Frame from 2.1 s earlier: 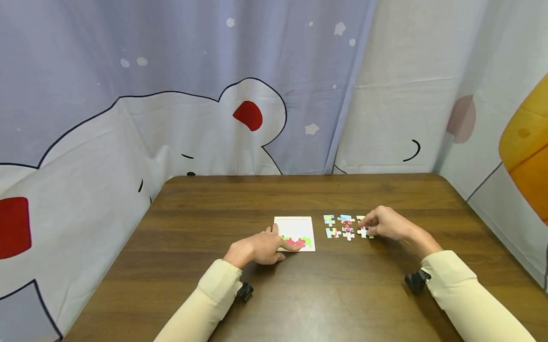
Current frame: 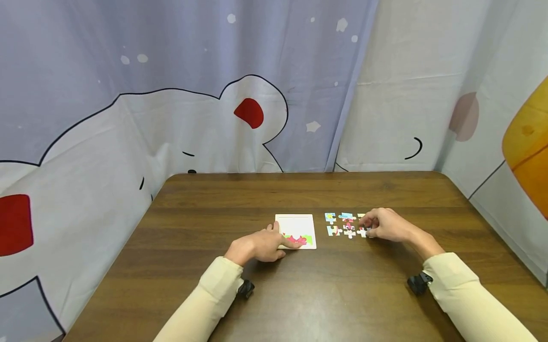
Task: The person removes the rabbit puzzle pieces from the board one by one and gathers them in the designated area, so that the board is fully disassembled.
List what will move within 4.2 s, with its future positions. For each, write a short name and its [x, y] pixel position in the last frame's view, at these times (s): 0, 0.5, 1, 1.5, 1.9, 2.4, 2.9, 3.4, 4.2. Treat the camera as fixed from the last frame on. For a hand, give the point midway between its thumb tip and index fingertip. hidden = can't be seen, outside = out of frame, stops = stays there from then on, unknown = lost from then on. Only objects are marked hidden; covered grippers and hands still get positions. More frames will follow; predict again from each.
right hand: [358, 228] [346, 216] [318, 217] [292, 230] [289, 233] [288, 234] [284, 236] stops

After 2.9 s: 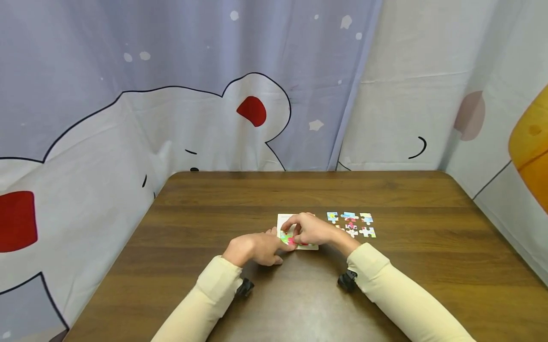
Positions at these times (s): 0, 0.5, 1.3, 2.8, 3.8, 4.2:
green corner puzzle piece: [286, 239] [286, 238] [288, 237] [326, 219] [339, 218] [349, 223]
left hand: [286, 255] [286, 255] [288, 256] [288, 251] [286, 242] [282, 237]
right hand: [286, 235] [285, 235] [284, 232] [324, 216] [338, 216] [346, 218]

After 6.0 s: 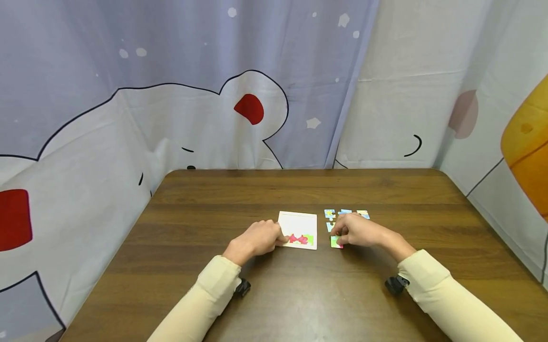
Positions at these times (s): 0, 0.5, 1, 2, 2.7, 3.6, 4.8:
right hand: [330, 239] [329, 240] [329, 243] [328, 237] [293, 237] stops

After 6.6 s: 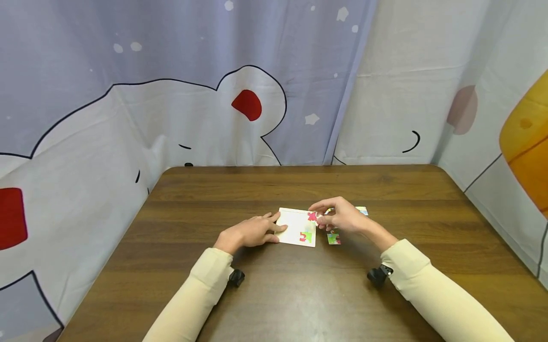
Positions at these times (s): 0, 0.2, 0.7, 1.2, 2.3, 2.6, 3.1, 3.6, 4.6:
red edge puzzle piece: [314, 217] [330, 213] [351, 226] [349, 234] [349, 239] stops
right hand: [310, 216] [325, 213] [348, 223] [347, 231] [347, 238] stops

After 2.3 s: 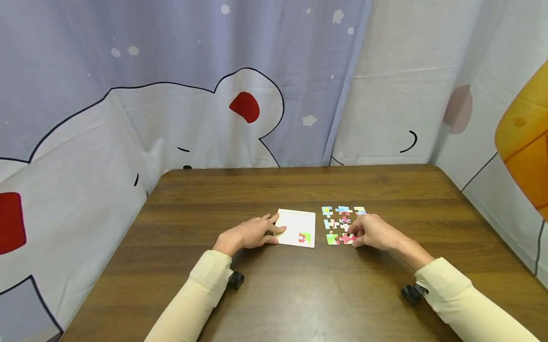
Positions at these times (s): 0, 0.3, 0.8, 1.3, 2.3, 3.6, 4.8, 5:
right hand: [346, 239] [346, 238] [344, 239] [344, 239] [345, 238] [300, 233] [296, 236] [296, 236]

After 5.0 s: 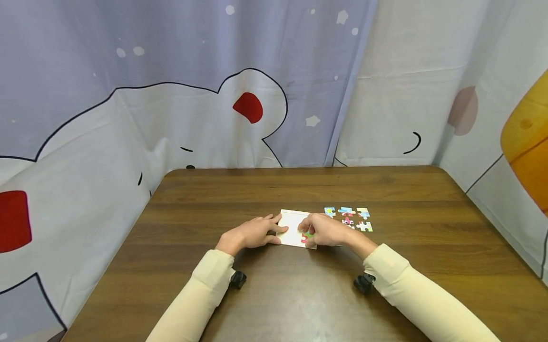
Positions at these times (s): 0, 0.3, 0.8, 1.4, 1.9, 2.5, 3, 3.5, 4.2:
green and red corner puzzle piece: [307, 237] [308, 236] [308, 236] [311, 232] [335, 228] [359, 235] [370, 239] stops
right hand: [298, 237] [298, 237] [302, 233] [305, 225] [327, 221] [350, 226] [362, 229] [361, 231] [358, 236]

